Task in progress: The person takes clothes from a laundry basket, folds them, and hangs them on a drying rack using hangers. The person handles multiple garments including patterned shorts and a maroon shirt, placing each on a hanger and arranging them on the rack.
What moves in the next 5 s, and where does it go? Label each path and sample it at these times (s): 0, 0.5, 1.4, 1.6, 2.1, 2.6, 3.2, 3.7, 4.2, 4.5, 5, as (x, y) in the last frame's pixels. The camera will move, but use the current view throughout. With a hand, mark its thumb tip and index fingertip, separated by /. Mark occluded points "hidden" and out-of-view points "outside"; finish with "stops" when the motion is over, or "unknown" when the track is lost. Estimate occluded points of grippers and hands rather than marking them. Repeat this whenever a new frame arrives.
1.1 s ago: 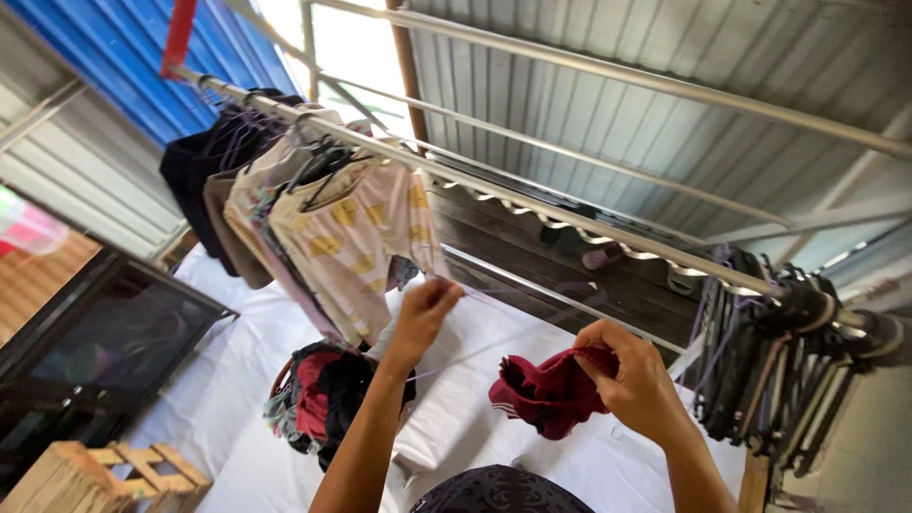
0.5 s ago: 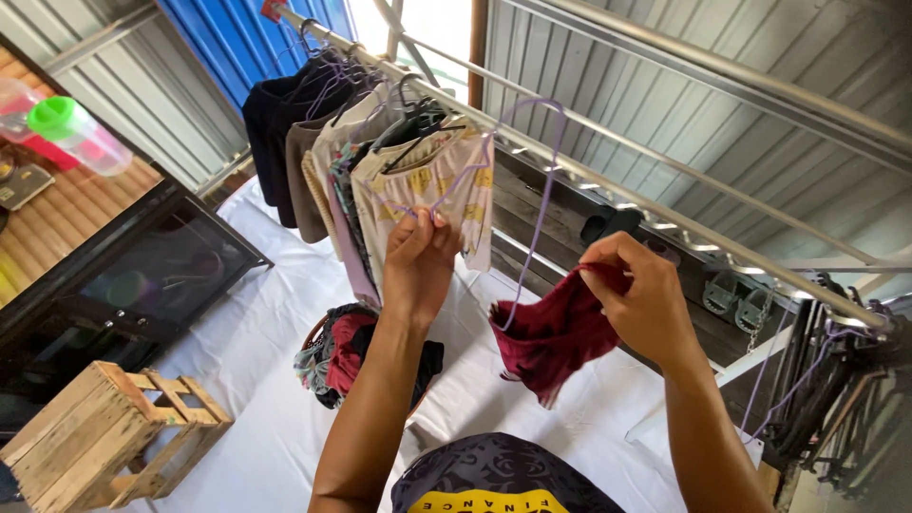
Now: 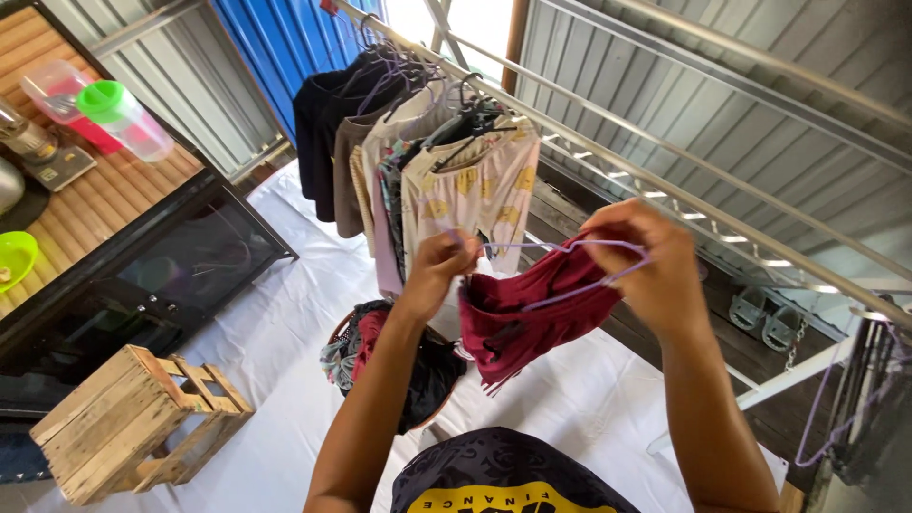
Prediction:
maroon shorts with white stripes: (536, 311) (445, 273) (386, 293) (379, 297) (390, 321) (427, 304) (470, 258) (484, 225) (486, 219) (470, 219) (439, 226)
purple wire hanger: (536, 264) (427, 241) (333, 248) (327, 247) (377, 257) (433, 228) (473, 180) (474, 164) (477, 169) (457, 163) (419, 156)
left hand: (475, 243)/(473, 255) (402, 232)/(400, 242) (302, 236)/(309, 250) (293, 228)/(305, 243) (290, 249)/(302, 232) (275, 254)/(290, 255) (330, 224)/(320, 203) (374, 199)/(352, 192) (394, 206)/(398, 193) (362, 198)/(370, 188) (341, 202)/(343, 185)
right hand: (587, 243)/(587, 232) (508, 217)/(505, 214) (506, 205)/(502, 216) (513, 214)/(485, 210) (507, 248)/(507, 242) (575, 235)/(566, 217) (631, 187)/(622, 174) (600, 157)/(595, 146) (595, 149)/(586, 150) (566, 185)/(571, 141) (525, 243)/(518, 243)

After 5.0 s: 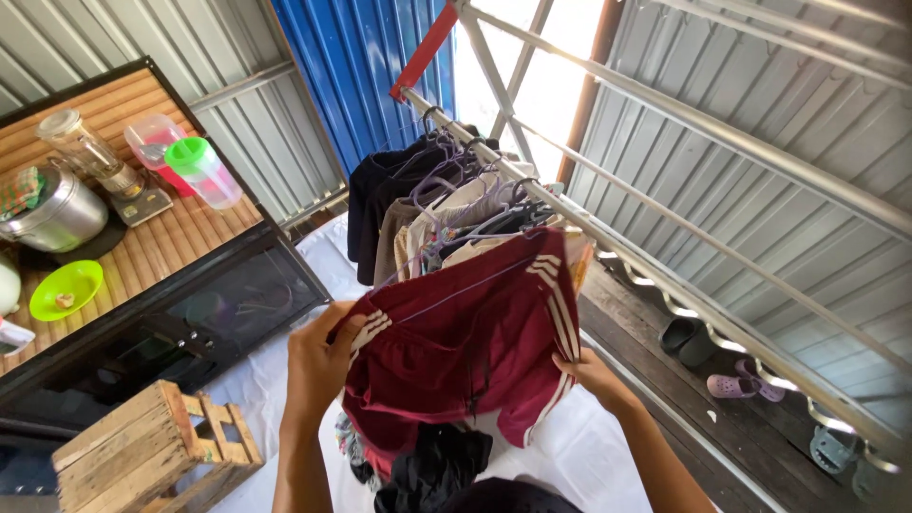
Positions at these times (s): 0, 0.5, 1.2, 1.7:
maroon shorts with white stripes: (463, 339) (513, 342) (566, 333) (575, 320)
purple wire hanger: (453, 264) (502, 254) (554, 261) (561, 248)
left hand: (361, 321)/(365, 303) (457, 291)/(458, 277) (510, 322)/(498, 312) (517, 345)/(526, 347)
right hand: (555, 359)/(548, 355) (596, 346)/(591, 344) (644, 340)/(631, 337) (634, 327)/(623, 333)

